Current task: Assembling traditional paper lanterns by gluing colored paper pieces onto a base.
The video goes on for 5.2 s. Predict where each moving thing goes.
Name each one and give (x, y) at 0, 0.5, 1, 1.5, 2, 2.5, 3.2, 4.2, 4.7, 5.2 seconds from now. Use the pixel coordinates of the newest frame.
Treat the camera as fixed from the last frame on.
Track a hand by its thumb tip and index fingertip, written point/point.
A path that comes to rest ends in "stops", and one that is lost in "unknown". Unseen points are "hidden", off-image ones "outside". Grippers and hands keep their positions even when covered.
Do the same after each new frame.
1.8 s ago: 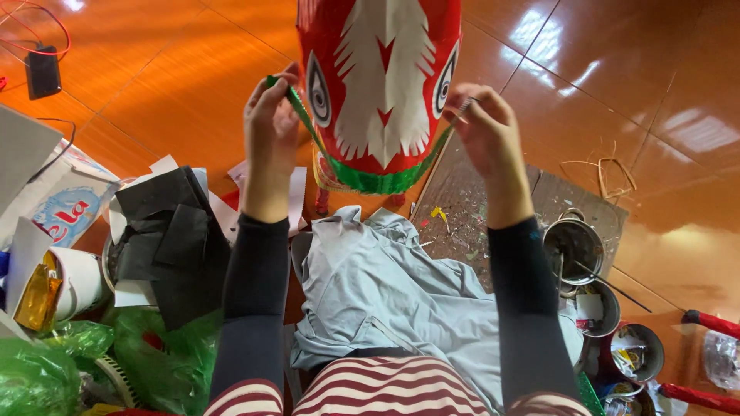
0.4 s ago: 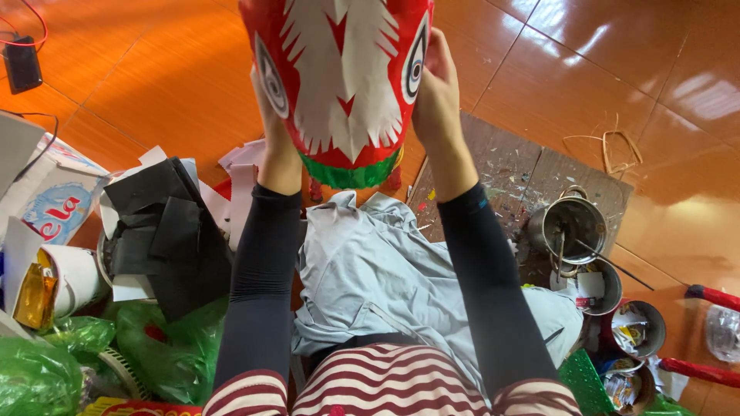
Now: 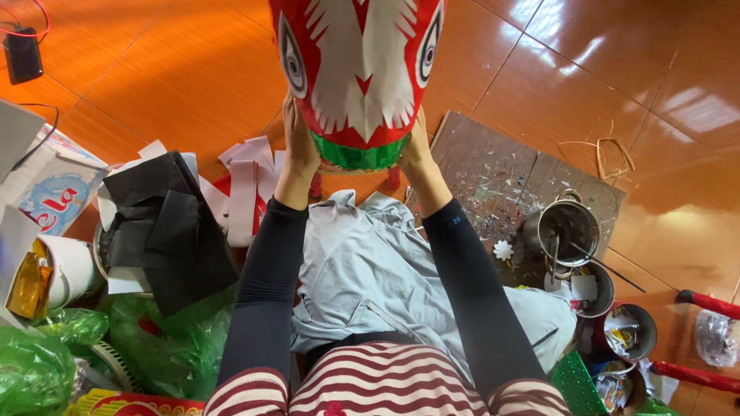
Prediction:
shiny green foil strip: (360, 157) (358, 156) (370, 207) stops
left hand: (295, 100)/(298, 79) (300, 85)/(290, 51) (334, 211)/(347, 186) (381, 209)/(368, 143) (369, 199)/(394, 159) (366, 197)/(399, 171) (378, 196)/(406, 177) (389, 195)/(381, 160) (370, 195)/(376, 172) (340, 191)/(354, 162)
right hand: (387, 118)/(391, 93) (408, 93)/(390, 72) (445, 155)/(434, 136) (457, 214)/(447, 207) (459, 228)/(450, 224) (460, 233)/(449, 229) (458, 236)/(448, 232) (405, 173)/(404, 170) (382, 174)/(387, 177) (369, 165)/(364, 181)

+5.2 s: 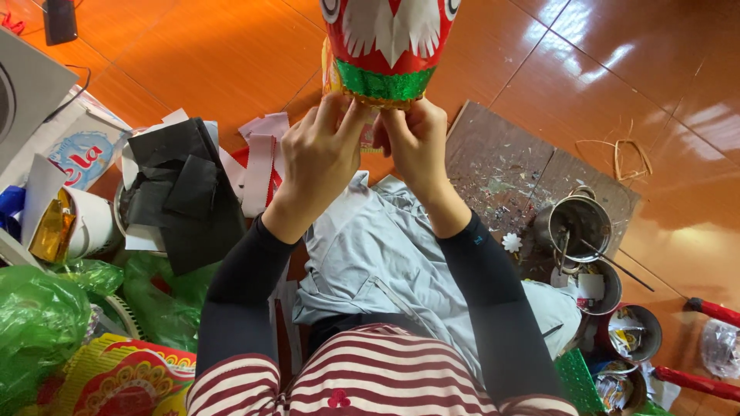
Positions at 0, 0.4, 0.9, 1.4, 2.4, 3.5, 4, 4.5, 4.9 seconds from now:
white fringed paper tassel: hidden hidden hidden hidden hidden hidden (302, 208) (411, 213) (441, 216)
left hand: (355, 121)/(372, 86) (360, 120)/(373, 87) (368, 125)/(378, 98) (370, 125)/(379, 92) (371, 121)/(382, 90) (294, 201)/(288, 195) (299, 185)/(296, 184) (414, 202)/(415, 198) (445, 211)/(446, 197)
right hand: (385, 98)/(378, 117) (393, 95)/(383, 114) (395, 96)/(388, 115) (398, 99)/(386, 112) (391, 106)/(385, 117) (452, 227)/(450, 223) (417, 229)/(411, 224) (429, 211)/(428, 205) (451, 219)/(455, 210)

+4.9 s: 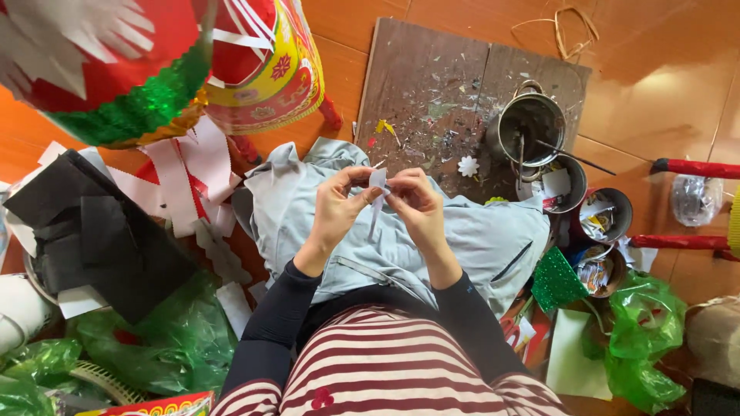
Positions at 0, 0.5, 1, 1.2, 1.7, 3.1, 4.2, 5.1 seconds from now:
white fringed paper tassel: (377, 196) (381, 195) (374, 190) (370, 185) (331, 198) (373, 207) (341, 204) (397, 174)
left hand: (379, 190)/(376, 172) (371, 186)/(368, 171) (364, 181)/(362, 174) (362, 184)/(358, 172) (271, 188)/(268, 179) (360, 203)/(351, 184) (339, 184)/(343, 176) (392, 172)/(397, 157)
right hand: (389, 195)/(390, 184) (406, 186)/(405, 183) (387, 195)/(387, 190) (382, 194)/(381, 190) (377, 198)/(379, 196) (381, 180)/(381, 177) (499, 131)/(501, 128) (431, 164)/(423, 149)

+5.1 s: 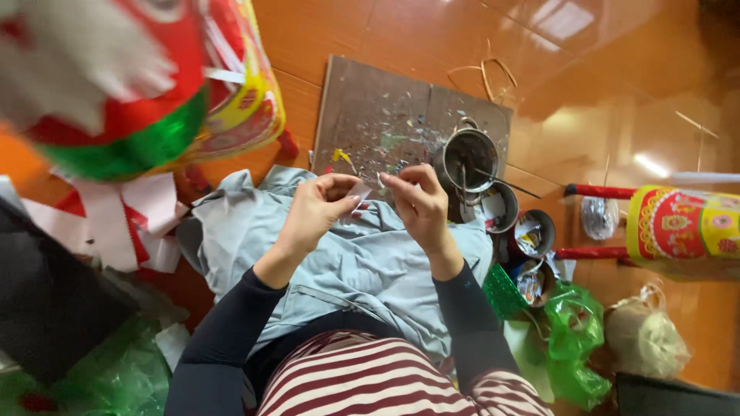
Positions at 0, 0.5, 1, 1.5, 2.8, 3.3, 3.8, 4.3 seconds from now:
white fringed paper tassel: (360, 196) (348, 208) (213, 228) (199, 210) (195, 203) (195, 203) (195, 203) hidden
white fringed paper tassel: hidden (441, 181) (364, 153) (309, 132) (204, 194) stops
left hand: (356, 195)/(359, 180) (343, 214)/(352, 197) (187, 186)/(178, 161) (89, 164)/(22, 134) (76, 202)/(37, 145) (70, 197)/(47, 158) (272, 234)/(274, 230) (331, 252)/(334, 244)
right hand: (391, 185)/(384, 171) (369, 214)/(353, 205) (355, 170)/(336, 155) (293, 133)/(269, 94) (272, 100)/(267, 86) (267, 145)/(274, 123) (500, 231)/(504, 230) (489, 215)/(488, 214)

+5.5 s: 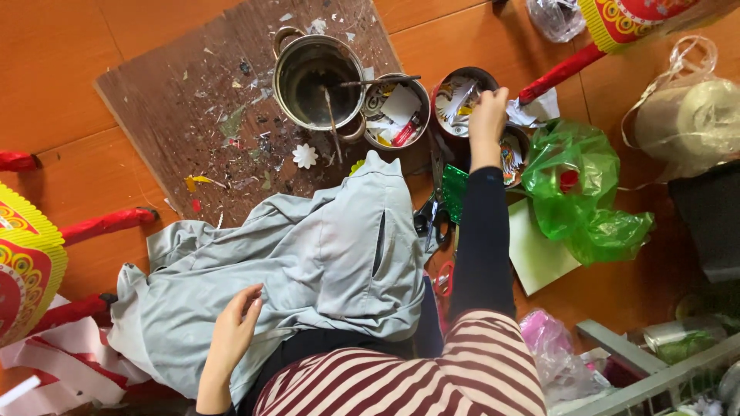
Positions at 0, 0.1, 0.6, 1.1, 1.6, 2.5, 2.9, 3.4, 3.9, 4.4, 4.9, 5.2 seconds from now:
small paper flower cutout: hidden (474, 106) (347, 263) (263, 289) (250, 283) (172, 301) (145, 307) (165, 306) (173, 298) (212, 233) (174, 270) (179, 277)
small paper flower cutout: hidden hidden hidden hidden (469, 98) (313, 171) (339, 136) (342, 100) (343, 104) (262, 176) (218, 223) (221, 231)
left hand: (259, 302)/(259, 287) (260, 299)/(260, 283) (335, 276)/(342, 262) (264, 286)/(264, 284) (243, 283)/(243, 279) (125, 313)/(128, 315) (138, 309)/(139, 309) (161, 305)/(162, 307) (172, 297)/(170, 299) (203, 247)/(201, 240) (188, 271)/(191, 252) (186, 276)/(189, 260)
right hand: (483, 97)/(487, 97) (480, 106)/(483, 105) (353, 255)/(354, 258) (462, 90)/(461, 84) (462, 106)/(465, 99) (319, 172)/(314, 169) (341, 139)/(338, 136) (336, 103)/(337, 101) (341, 109)/(336, 103) (249, 205)/(238, 197) (195, 287)/(160, 290) (199, 288)/(169, 296)

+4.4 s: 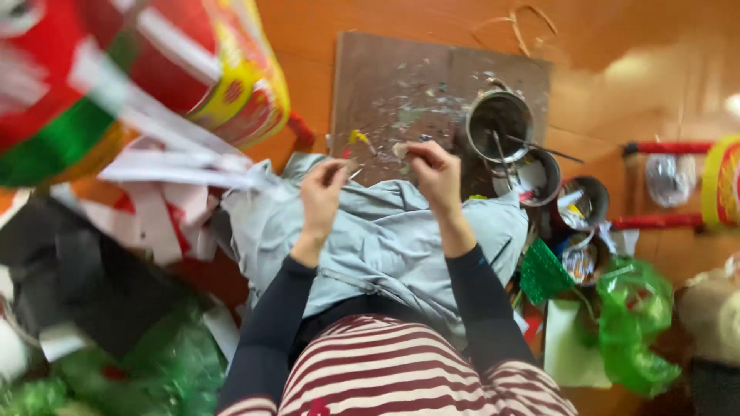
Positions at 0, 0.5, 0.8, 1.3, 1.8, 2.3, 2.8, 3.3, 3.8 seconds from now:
small paper flower cutout: (349, 166) (339, 170) (335, 178) (161, 181) outside hidden hidden hidden hidden
small paper flower cutout: (400, 150) (353, 163) (349, 170) (368, 105) (245, 19) (195, 45) (147, 69) (101, 92) hidden
left hand: (337, 172)/(337, 167) (339, 179)/(347, 166) (332, 182)/(339, 172) (178, 189)/(171, 178) (4, 150)/outside (59, 155)/outside (120, 181)/(28, 144) (115, 218)/(82, 197) (204, 208)/(185, 190)
right hand: (410, 158)/(405, 149) (349, 190)/(337, 174) (346, 194)/(334, 184) (360, 122)/(356, 113) (215, 82)/(189, 60) (231, 65)/(210, 46) (203, 67)/(195, 31) (440, 161)/(443, 164) (480, 197)/(481, 187)

